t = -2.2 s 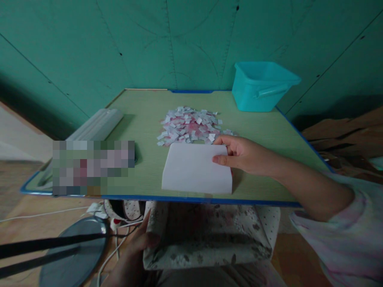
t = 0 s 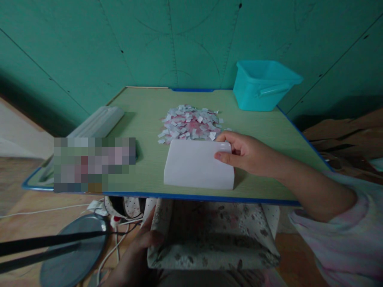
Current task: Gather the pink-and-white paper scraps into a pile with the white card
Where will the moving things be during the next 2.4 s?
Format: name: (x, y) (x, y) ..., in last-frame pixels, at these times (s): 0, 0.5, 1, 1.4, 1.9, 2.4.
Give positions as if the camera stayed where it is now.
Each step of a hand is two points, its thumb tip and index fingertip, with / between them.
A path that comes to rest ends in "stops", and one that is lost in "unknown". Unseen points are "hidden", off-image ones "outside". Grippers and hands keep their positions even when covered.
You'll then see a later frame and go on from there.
white glossy card: (199, 163) (200, 162) (229, 151) (223, 157) (219, 160) (220, 163)
right hand: (215, 156)/(215, 152) (217, 155)/(216, 151) (233, 131)/(231, 129) (228, 137)/(226, 135) (226, 141)/(222, 139) (226, 143)/(222, 140)

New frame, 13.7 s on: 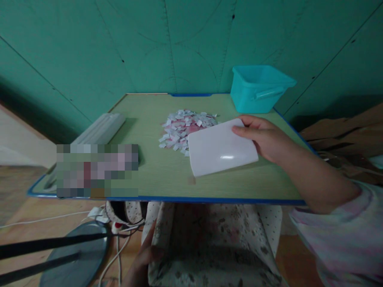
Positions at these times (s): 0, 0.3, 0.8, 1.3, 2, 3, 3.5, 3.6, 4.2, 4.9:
white glossy card: (221, 147) (223, 127) (229, 109) (217, 141) (213, 156) (219, 160) (217, 153) (216, 151) (220, 157) (218, 163)
floral fabric basket: (214, 249) (214, 247) (213, 246) (213, 246) (215, 246) hidden hidden (215, 246) (214, 245) (209, 242)
left hand: (162, 250)/(158, 214) (163, 252)/(157, 214) (162, 250)/(152, 212) (163, 249)/(153, 210) (160, 229)/(162, 219) unknown
right hand: (232, 130)/(230, 128) (243, 115)/(243, 113) (252, 111)/(255, 105) (232, 132)/(230, 128) (226, 145)/(223, 139) (230, 145)/(227, 139) (229, 140)/(226, 136) (229, 139)/(225, 135) (230, 142)/(227, 137) (227, 147)/(224, 141)

